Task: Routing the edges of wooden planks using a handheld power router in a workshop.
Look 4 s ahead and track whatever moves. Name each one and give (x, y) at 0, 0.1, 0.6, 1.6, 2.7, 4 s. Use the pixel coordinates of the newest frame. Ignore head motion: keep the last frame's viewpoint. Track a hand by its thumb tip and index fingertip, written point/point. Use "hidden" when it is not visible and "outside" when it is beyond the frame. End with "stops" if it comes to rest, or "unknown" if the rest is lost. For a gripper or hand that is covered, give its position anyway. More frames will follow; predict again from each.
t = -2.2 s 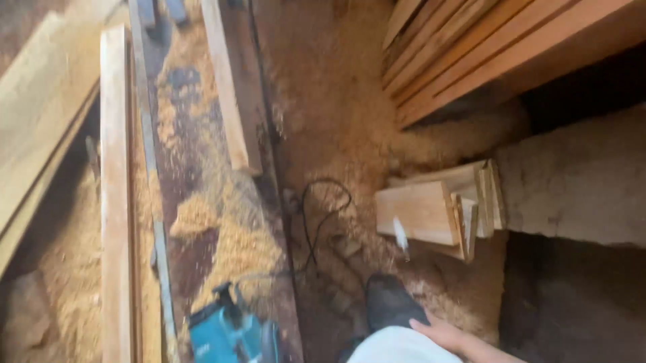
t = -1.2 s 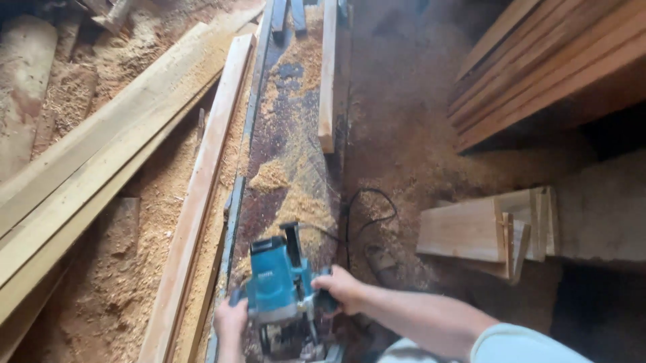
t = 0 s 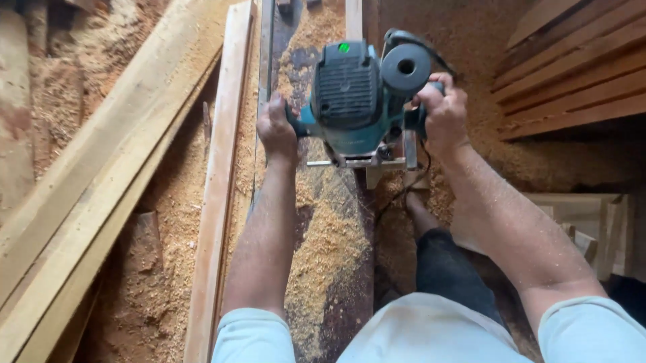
teal Makita power router: (353, 106) (354, 101) (357, 107) (354, 98) (354, 98) outside
left hand: (275, 93)/(289, 106) (273, 95)/(287, 104) (269, 93)/(286, 99) (272, 92)/(291, 99) (274, 87)/(291, 94) outside/(292, 1)
right hand: (415, 89)/(419, 93) (417, 86)/(420, 88) (415, 87)/(414, 95) (416, 87)/(415, 98) (414, 79)/(414, 86) outside

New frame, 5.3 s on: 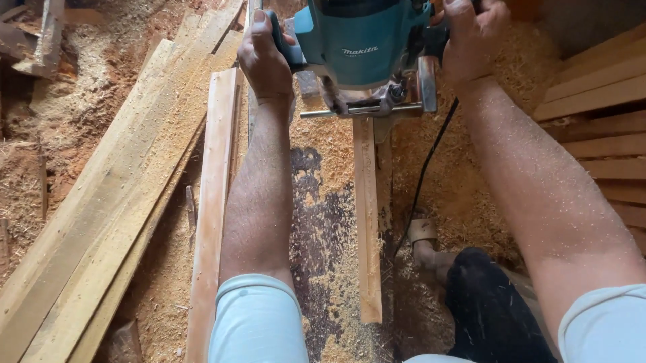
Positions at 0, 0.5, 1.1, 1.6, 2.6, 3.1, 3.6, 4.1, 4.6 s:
teal Makita power router: (360, 42) (360, 16) outside outside outside outside (376, 253) (380, 341) (376, 331)
left hand: (258, 22)/(289, 36) outside/(290, 18) outside outside outside outside (261, 245)/(285, 242) (266, 336)/(292, 325) (277, 341)/(296, 326)
right hand: outside/(445, 18) outside outside outside outside outside (481, 251)/(476, 246) (487, 349)/(481, 337) (460, 317)/(470, 305)

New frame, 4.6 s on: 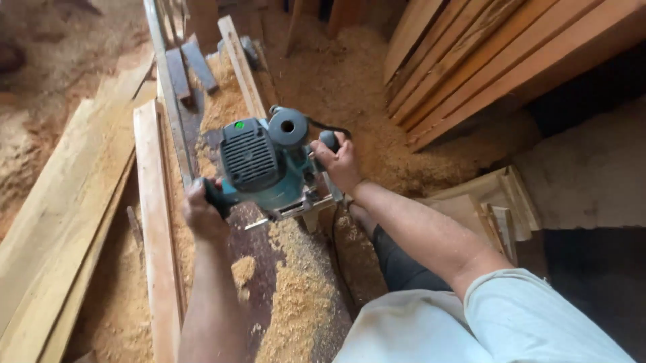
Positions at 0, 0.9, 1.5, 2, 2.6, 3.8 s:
teal Makita power router: (264, 169) (265, 170) (260, 146) (250, 119) (245, 97) (232, 63)
left hand: (195, 184)/(210, 180) (197, 176)/(209, 177) (182, 159)/(202, 162) (174, 133)/(195, 137) (173, 107)/(192, 114) (163, 74)/(182, 81)
right hand: (313, 145)/(320, 142) (316, 146)/(322, 141) (307, 127)/(313, 121) (297, 106)/(303, 102) (293, 84)/(298, 80) (279, 53)/(283, 49)

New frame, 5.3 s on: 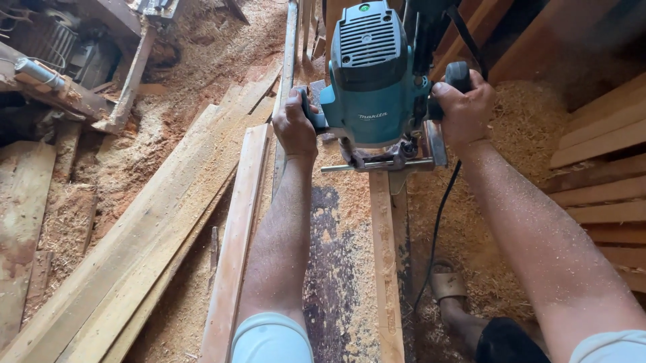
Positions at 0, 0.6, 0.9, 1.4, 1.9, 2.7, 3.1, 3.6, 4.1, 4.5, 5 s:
teal Makita power router: (371, 86) (370, 68) (369, 57) (369, 49) (370, 37) (367, 26) (368, 24) (366, 25) (365, 27) (365, 45) (386, 270)
left hand: (291, 92)/(308, 101) (294, 76)/(315, 88) (295, 67)/(317, 81) (295, 56)/(318, 70) (297, 46)/(318, 61) (297, 35)/(319, 49) (297, 28)/(319, 44) (296, 25)/(316, 40) (296, 26)/(315, 41) (287, 53)/(309, 72) (282, 265)/(299, 264)
right hand: (435, 84)/(441, 81) (433, 65)/(440, 69) (431, 56)/(439, 59) (429, 44)/(434, 46) (429, 34)/(435, 39) (423, 20)/(430, 25) (424, 17)/(434, 26) (423, 13)/(433, 22) (423, 13)/(430, 20) (433, 37)/(441, 45) (474, 262)/(482, 258)

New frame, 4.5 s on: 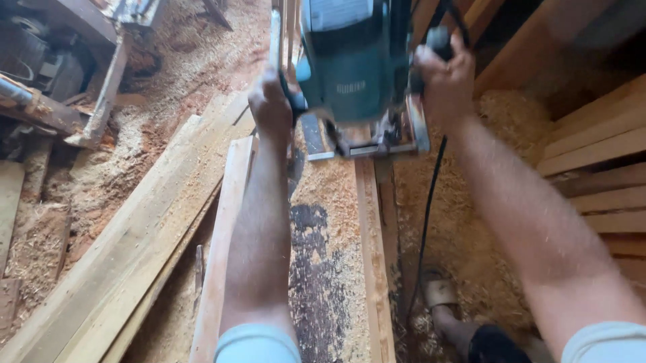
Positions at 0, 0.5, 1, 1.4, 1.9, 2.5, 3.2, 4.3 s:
teal Makita power router: (350, 67) (379, 305) outside outside outside (389, 354) (379, 314) (372, 199)
left hand: (268, 75)/(292, 94) (269, 304)/(287, 299) outside/(276, 353) outside outside/(277, 357) outside/(278, 357) (302, 328)/(289, 310) (302, 222)/(289, 207)
right hand: (419, 58)/(428, 66) (470, 294)/(479, 289) outside/(493, 359) (478, 357)/(488, 348) (467, 349)/(484, 342) (457, 304)/(502, 309) (445, 310)/(463, 297) (442, 200)/(452, 192)

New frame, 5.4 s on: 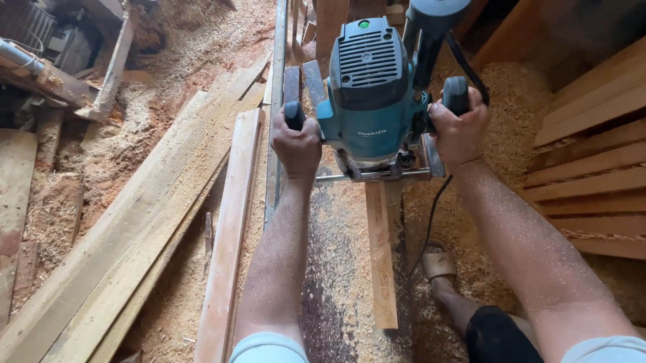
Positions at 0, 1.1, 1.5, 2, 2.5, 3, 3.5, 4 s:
teal Makita power router: (371, 101) (361, 40) (359, 33) (357, 23) (356, 21) (352, 17) (354, 16) (353, 33)
left hand: (307, 125)/(298, 114) (304, 59)/(294, 51) (304, 47)/(297, 46) (303, 33)/(293, 27) (304, 27)/(295, 21) (301, 26)/(296, 22) (299, 26)/outside (299, 49)/(287, 23)
right hand: (438, 104)/(447, 96) (420, 37)/(434, 39) (417, 23)/(430, 23) (412, 10)/(427, 10) (411, 1)/outside outside outside (414, 23)/(422, 14)

